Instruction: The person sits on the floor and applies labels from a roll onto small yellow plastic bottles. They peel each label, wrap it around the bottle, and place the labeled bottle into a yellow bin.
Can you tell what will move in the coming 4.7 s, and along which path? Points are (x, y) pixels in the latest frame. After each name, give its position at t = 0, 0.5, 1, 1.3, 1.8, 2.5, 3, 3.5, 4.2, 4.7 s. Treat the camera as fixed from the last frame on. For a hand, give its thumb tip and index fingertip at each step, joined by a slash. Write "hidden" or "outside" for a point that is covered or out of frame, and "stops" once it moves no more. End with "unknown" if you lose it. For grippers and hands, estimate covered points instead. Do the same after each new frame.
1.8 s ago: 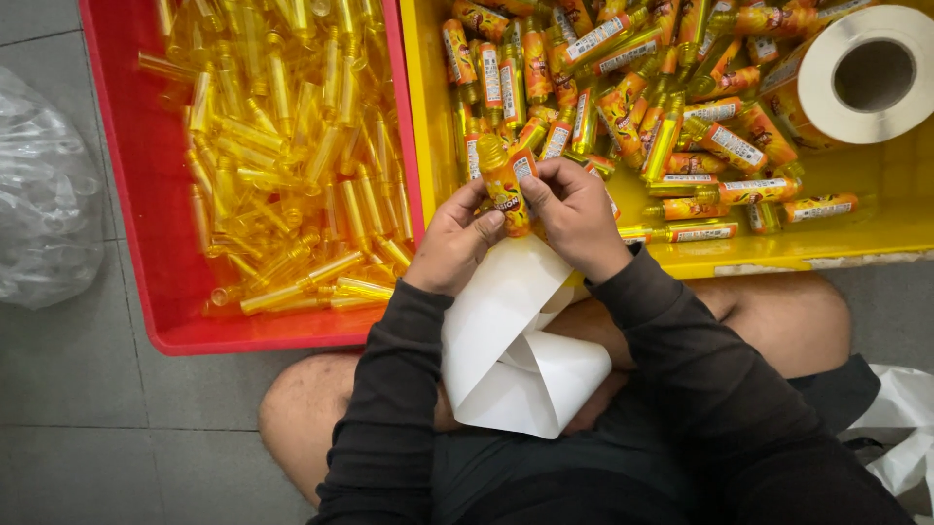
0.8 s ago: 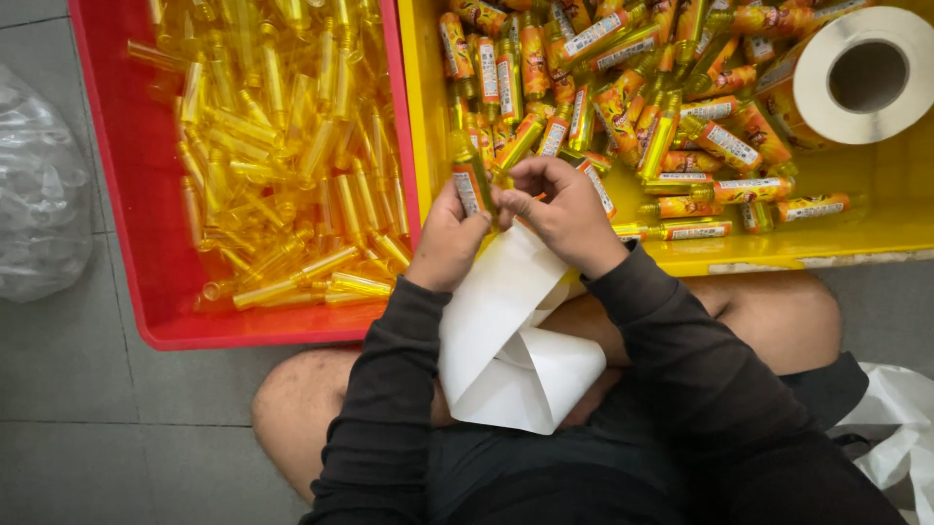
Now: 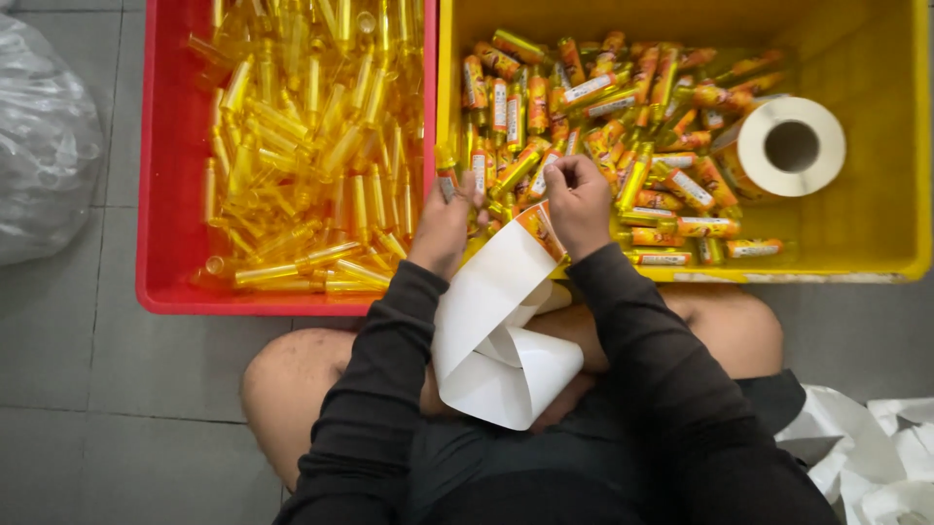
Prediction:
small yellow bottle: (447, 178) (474, 149) (469, 162) stops
white backing strip with cardboard core: (493, 314) (493, 314) (493, 314) (499, 307) (491, 304) (496, 283) (501, 288) (495, 310) (502, 317) (490, 311)
orange sticker label: (540, 230) (540, 230) (535, 226) (536, 221) (505, 216) (498, 194) (516, 183) (497, 207) (488, 200) (640, 146)
left hand: (472, 181)/(470, 183) (492, 232)/(455, 163) (507, 254)/(492, 206) (503, 248)/(513, 206) (467, 215)/(466, 179) (460, 224)/(463, 178) (463, 205)/(457, 198) (488, 226)/(487, 215) (497, 251)/(501, 244) (443, 271)/(465, 225)
right hand: (546, 169)/(545, 172) (545, 166)/(545, 172) (553, 161)/(550, 166) (562, 159)/(554, 162) (492, 259)/(497, 181) (530, 207)/(507, 188) (539, 189)/(526, 175) (551, 206)/(521, 181) (514, 231)/(509, 220) (670, 131)/(662, 143)

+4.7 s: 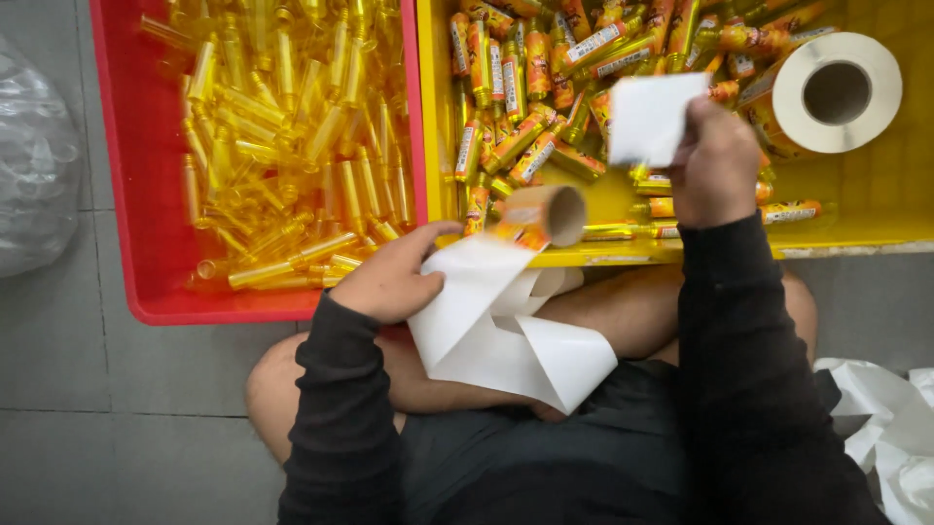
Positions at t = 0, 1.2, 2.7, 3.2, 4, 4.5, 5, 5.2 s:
white backing strip with cardboard core: (493, 314) (547, 262) (497, 325) (494, 300) (511, 353) (654, 348) (854, 341) outside
orange sticker label: (654, 120) (704, 64) (670, 81) (652, 85) (648, 89) (632, 104) (621, 107) (611, 89)
left hand: (439, 279)/(460, 224) (584, 165)/(545, 137) (533, 322)/(452, 266) (514, 274)/(503, 250) (525, 396)/(504, 307) unknown
right hand: (691, 104)/(682, 118) (746, 81)/(666, 80) (718, 108)/(689, 81) (701, 107)/(683, 78) (680, 95)/(664, 98) (657, 103)/(651, 101) (651, 101)/(639, 102) (638, 98)/(633, 95)

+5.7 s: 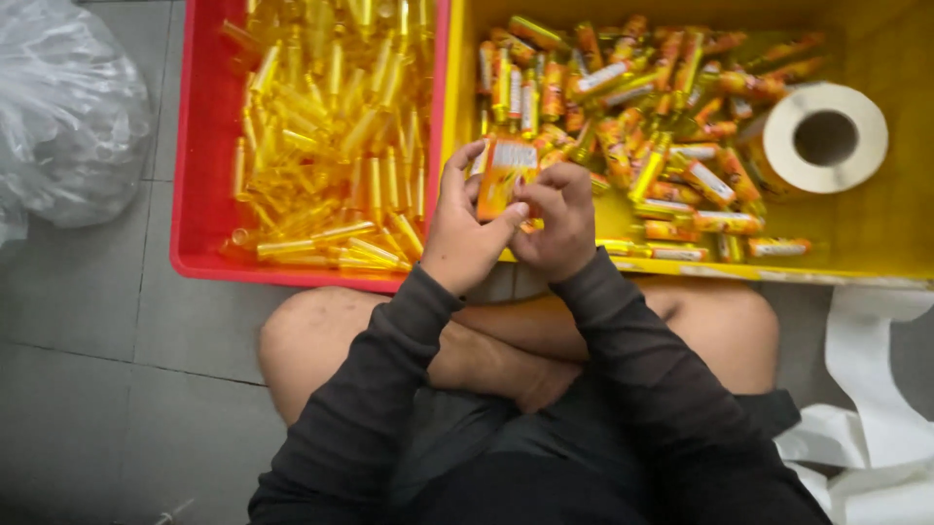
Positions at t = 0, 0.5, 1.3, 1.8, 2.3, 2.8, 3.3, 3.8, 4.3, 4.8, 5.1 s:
orange sticker label: (509, 178) (494, 175) (517, 156) (569, 140) (561, 151) (549, 168) (532, 179) stops
small yellow bottle: hidden hidden hidden hidden (486, 138) (503, 159) stops
left hand: (518, 213)/(476, 142) (423, 189)/(411, 142) (404, 250)/(393, 246) (343, 237)/(332, 239) (493, 165)/(480, 143) (493, 174)/(496, 153) (490, 166)/(494, 158) (495, 155)/(494, 151) (502, 154)/(498, 146) (504, 160)/(495, 155) (504, 165)/(503, 153)
right hand: (502, 203)/(518, 191) (506, 173)/(510, 192) (530, 163)/(528, 167) (582, 149)/(578, 148) (569, 158)/(571, 155) (555, 167)/(553, 164) (539, 169)/(538, 172) (537, 173)/(536, 173) stops

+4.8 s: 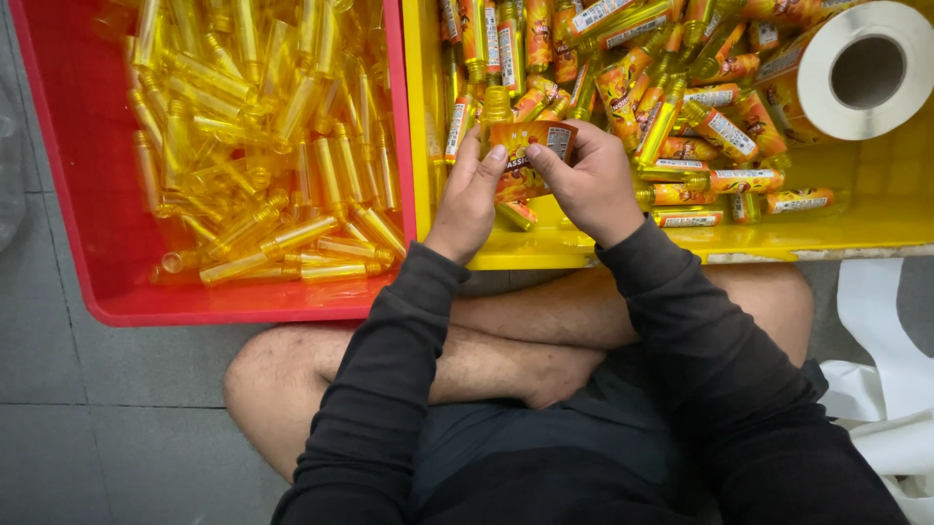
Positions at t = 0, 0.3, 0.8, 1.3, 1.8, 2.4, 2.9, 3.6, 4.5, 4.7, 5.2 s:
orange sticker label: (528, 157) (527, 158) (525, 156) (525, 156) (533, 162) (519, 176) (532, 158) (532, 155) (520, 160) (520, 161) (493, 165)
small yellow bottle: (499, 141) (500, 141) (499, 142) (505, 146) (514, 151) (502, 167) (513, 149) (514, 148) (508, 152) (510, 153) (487, 153)
left hand: (501, 145)/(481, 119) (500, 149)/(492, 118) (496, 152)/(499, 120) (511, 165)/(513, 124) (538, 208)/(522, 131) (471, 140)/(508, 124) (528, 198)/(518, 131) (527, 188)/(509, 128) (528, 203)/(496, 124) (526, 209)/(498, 127) (495, 148)/(496, 128)
right hand: (538, 151)/(538, 145) (535, 151)/(536, 146) (532, 149)/(534, 148) (537, 142)/(532, 145) (570, 117)/(552, 133) (549, 130)/(538, 152) (564, 114)/(549, 133) (562, 114)/(548, 132) (543, 131)/(531, 137) (545, 131)/(533, 136) (546, 123)/(526, 130)

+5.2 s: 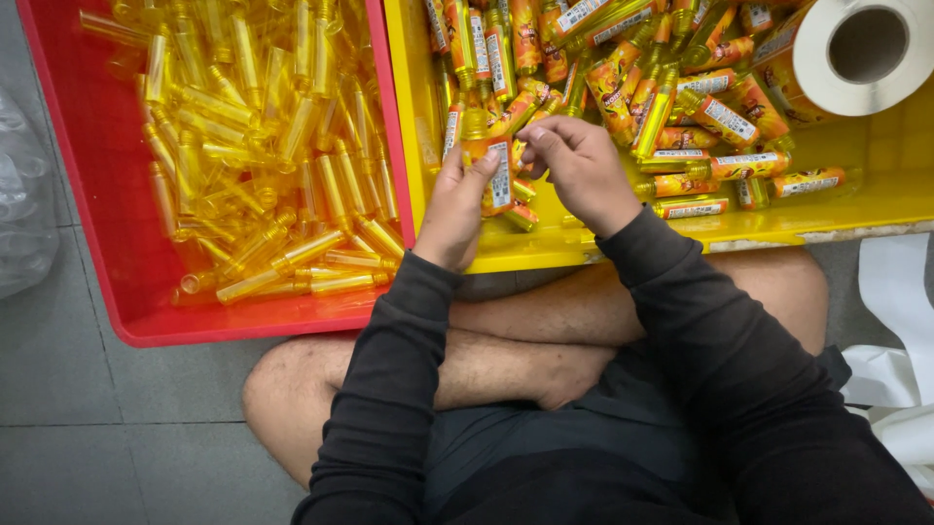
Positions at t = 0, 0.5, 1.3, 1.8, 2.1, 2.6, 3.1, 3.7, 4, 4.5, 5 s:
orange sticker label: (489, 175) (495, 157) (488, 182) (488, 164) (481, 187) (468, 167) (466, 168) (553, 222) (553, 222) (553, 222) hidden
small yellow bottle: (483, 163) (490, 150) (487, 171) (483, 156) (476, 173) (465, 153) (462, 161) (553, 218) (553, 218) (553, 218) hidden
large roll of orange labels: (851, 52) (851, 52) (851, 52) (851, 52) (851, 52) (851, 52) (851, 52) (851, 52) (880, 41) outside (529, 276)
left hand: (491, 159)/(491, 139) (515, 188)/(488, 133) (489, 158)/(496, 143) (518, 196)/(486, 139) (488, 145)/(490, 162) (492, 170)/(490, 160) (503, 181)/(462, 135) (527, 225)/(507, 182) (523, 247)/(517, 227) (523, 235)/(521, 225) (517, 324)/(432, 175)
right hand: (538, 131)/(519, 139) (556, 120)/(535, 130) (562, 123)/(541, 135) (563, 121)/(541, 134) (564, 120)/(542, 134) (564, 117)/(544, 133) (566, 107)/(559, 123) (614, 98)/(609, 100) (808, 60)/(852, 29) (866, 12)/(885, 2) (629, 221)/(558, 193)

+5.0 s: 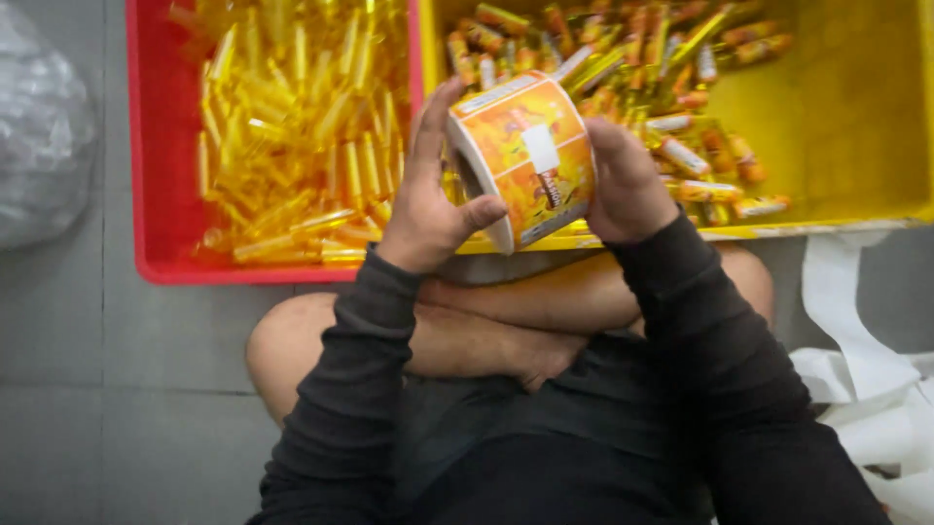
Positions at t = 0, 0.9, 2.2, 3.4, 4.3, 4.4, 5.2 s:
large roll of orange labels: (521, 160) (420, 148) (433, 148) (431, 186) (408, 202) (407, 203) (405, 211)
left hand: (509, 205)/(452, 87) (456, 211)/(400, 125) (465, 211)/(413, 122) (445, 210)/(406, 128) (438, 219)/(400, 137) (441, 223)/(401, 136) (444, 228)/(400, 137)
right hand: (594, 132)/(542, 124) (453, 186)/(449, 157) (470, 183)/(465, 174) (455, 172)/(444, 166) (444, 194)/(433, 170) (441, 200)/(429, 166) (441, 218)/(457, 213)

